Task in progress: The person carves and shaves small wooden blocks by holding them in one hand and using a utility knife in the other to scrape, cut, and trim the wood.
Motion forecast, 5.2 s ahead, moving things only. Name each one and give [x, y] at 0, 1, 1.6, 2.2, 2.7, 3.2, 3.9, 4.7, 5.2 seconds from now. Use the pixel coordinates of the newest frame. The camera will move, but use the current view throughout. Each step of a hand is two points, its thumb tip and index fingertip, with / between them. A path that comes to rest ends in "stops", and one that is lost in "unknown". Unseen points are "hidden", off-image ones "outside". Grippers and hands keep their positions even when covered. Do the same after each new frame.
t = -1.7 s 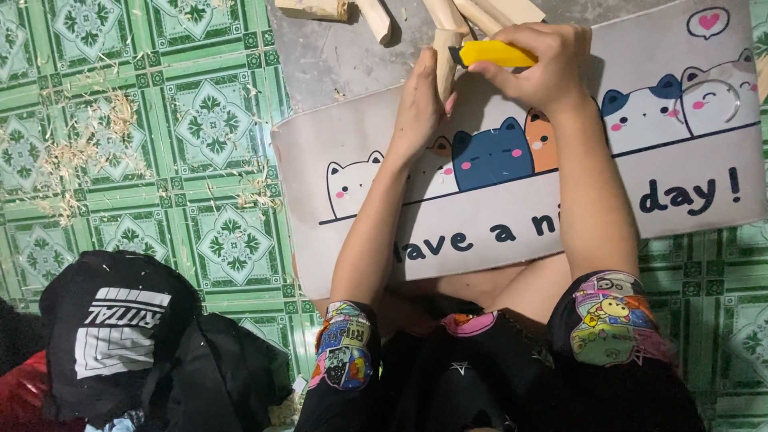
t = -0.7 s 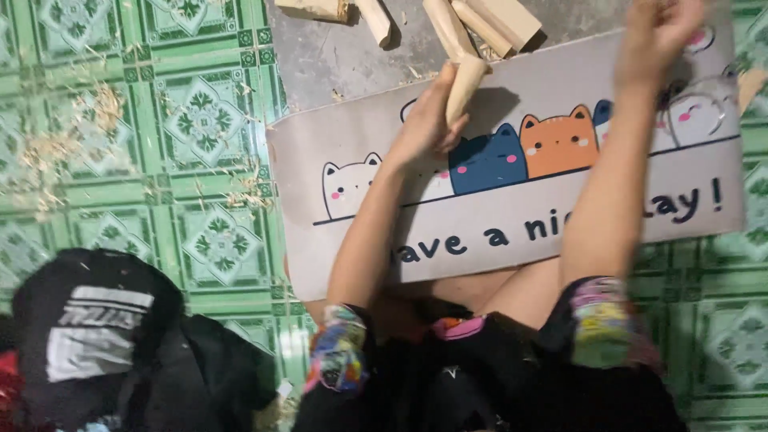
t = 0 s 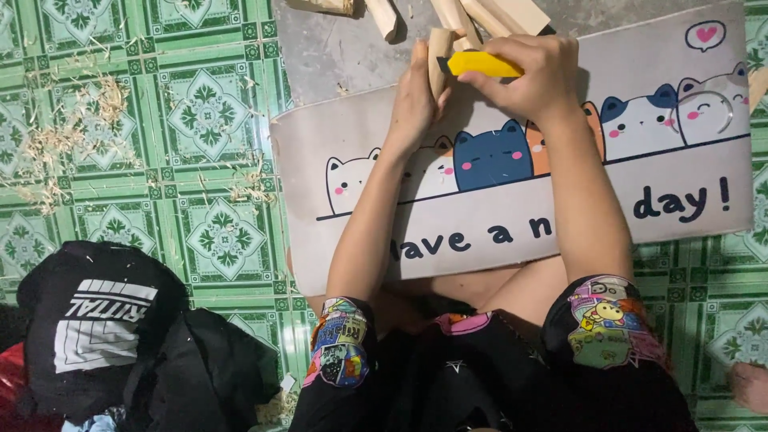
yellow utility knife: [480, 65] [508, 44] [481, 66] [485, 58] [486, 64] [491, 53] [478, 64] [474, 62] [470, 65]
small carved wooden block: [438, 61] [441, 63] [440, 63] [439, 65] [437, 62] [438, 65] [432, 63] [427, 59] [421, 60]
left hand: [418, 55]/[452, 58] [419, 50]/[455, 65] [461, 74]/[456, 30] [461, 67]/[457, 44] [462, 70]/[453, 36] [462, 68]/[455, 49] [459, 66]/[455, 33] [452, 58]/[444, 23] [447, 55]/[437, 22]
right hand: [456, 72]/[483, 49] [481, 47]/[514, 43] [468, 75]/[493, 61] [463, 65]/[491, 52] [461, 72]/[494, 62] [469, 58]/[496, 49] [462, 71]/[476, 48] [454, 65]/[471, 44] [452, 66]/[466, 46]

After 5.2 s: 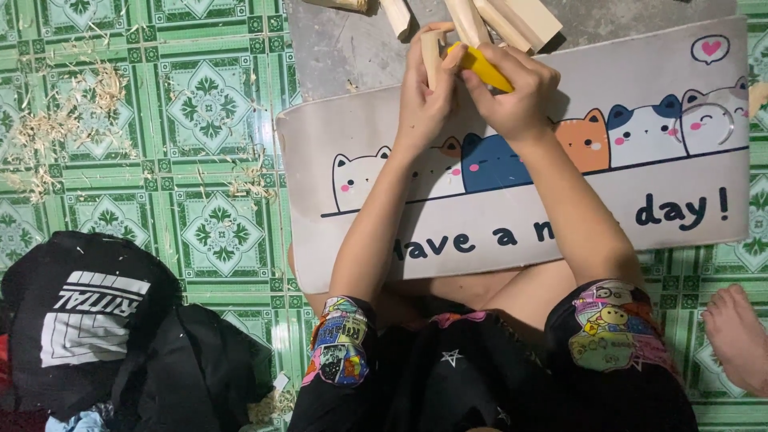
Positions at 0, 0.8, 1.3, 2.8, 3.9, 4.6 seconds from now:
yellow utility knife: [479, 66] [494, 67] [487, 62] [484, 64] [485, 74] [492, 60]
left hand: [457, 56]/[448, 22] [473, 71]/[469, 33] [465, 61]/[463, 33] [466, 62]/[458, 33] [471, 80]/[468, 42] [468, 69]/[465, 36]
right hand: [461, 66]/[475, 47] [471, 75]/[488, 49] [468, 68]/[483, 45] [464, 69]/[482, 45] [476, 85]/[481, 58] [470, 69]/[489, 44]

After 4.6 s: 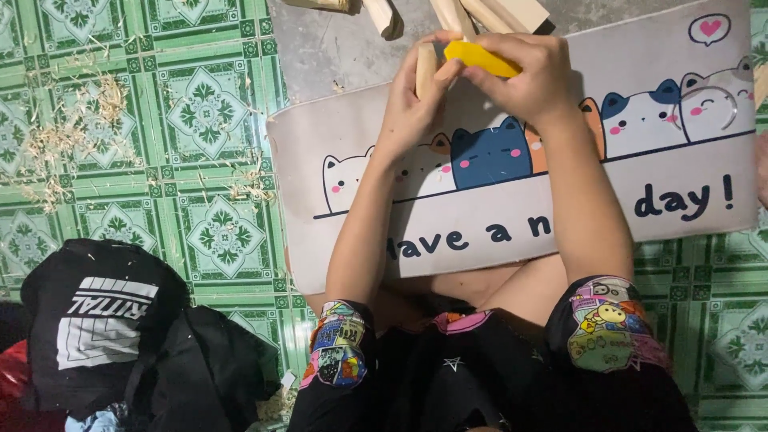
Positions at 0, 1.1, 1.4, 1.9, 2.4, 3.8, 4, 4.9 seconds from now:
left hand: [452, 69]/[450, 35] [454, 78]/[450, 35] [447, 66]/[445, 32] [451, 74]/[436, 19] [449, 76]/[434, 21] [456, 71]/[443, 21] [458, 70]/[450, 23] [456, 65]/[444, 17]
right hand: [457, 68]/[474, 42] [457, 81]/[471, 56] [453, 74]/[469, 47] [459, 77]/[471, 51] [458, 78]/[461, 50] [463, 76]/[465, 46] [462, 75]/[467, 50] [460, 74]/[465, 44]

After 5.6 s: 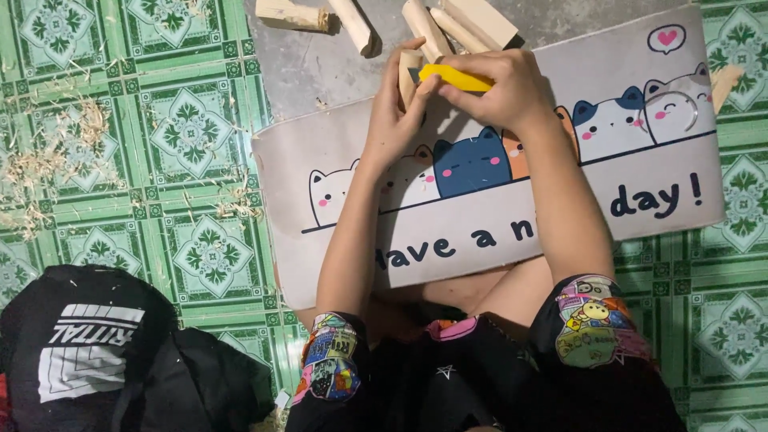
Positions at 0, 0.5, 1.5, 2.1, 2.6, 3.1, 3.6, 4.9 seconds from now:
small carved wooden block: [408, 77] [406, 75] [404, 74] [405, 79] [407, 82] [402, 82] [407, 81] [448, 30]
left hand: [434, 82]/[420, 41] [431, 78]/[423, 44] [432, 74]/[417, 35] [432, 77]/[425, 48] [434, 80]/[423, 40] [433, 79]/[423, 49] [434, 84]/[427, 50] [468, 38]/outside

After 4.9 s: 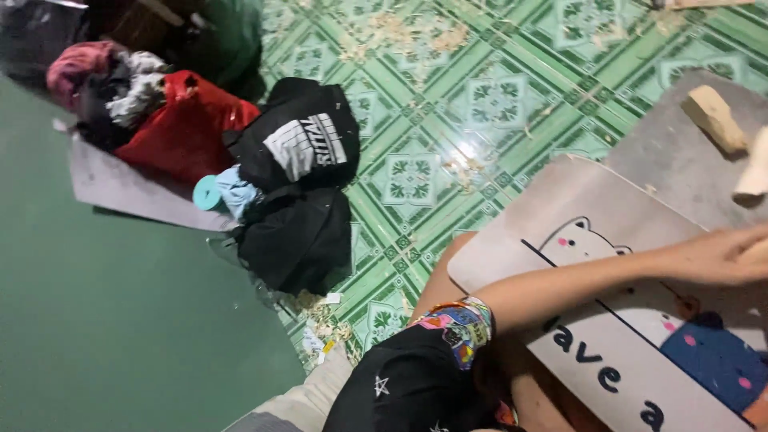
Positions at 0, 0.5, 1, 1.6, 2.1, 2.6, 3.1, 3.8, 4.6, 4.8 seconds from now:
small carved wooden block: [755, 253] [746, 248] outside [753, 241] [750, 245] [760, 245] [760, 232] [757, 239] stops
left hand: [767, 274]/outside [765, 262]/outside outside outside outside outside outside outside outside outside

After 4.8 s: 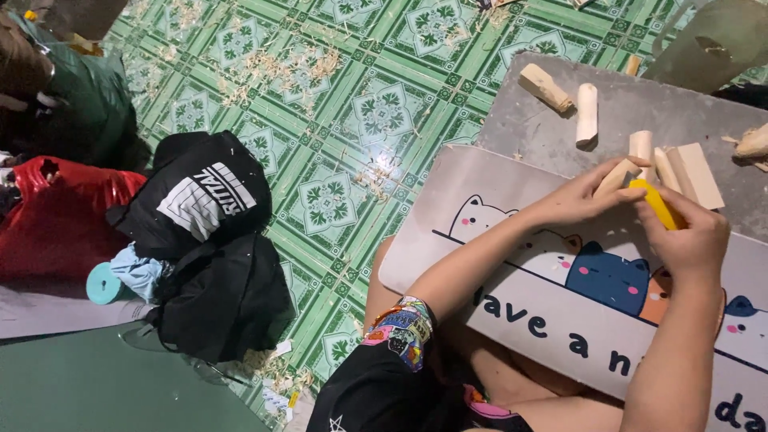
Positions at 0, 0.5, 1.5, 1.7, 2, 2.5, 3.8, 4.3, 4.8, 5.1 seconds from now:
yellow utility knife: [652, 203] [628, 189] [632, 195] [626, 210] [627, 204] [618, 206] [632, 185] [642, 165] [650, 149] [651, 164]
small carved wooden block: [614, 179] [591, 169] [597, 177] [599, 181] [598, 185] [588, 180] [589, 165] [612, 154] [611, 147] [609, 144]
left hand: [636, 192]/[649, 168] [611, 183]/[621, 163] [619, 187]/[629, 163] [617, 202]/[631, 165] [618, 193]/[628, 179] [611, 199]/[619, 169] [608, 172]/[624, 168] [627, 166]/[635, 131] [628, 156]/[643, 142] [624, 160]/[640, 130]
right hand: [643, 203]/[664, 185] [616, 192]/[636, 177] [618, 196]/[636, 179] [611, 206]/[626, 191] [610, 202]/[628, 188] [604, 205]/[617, 188] [611, 183]/[624, 174] unknown

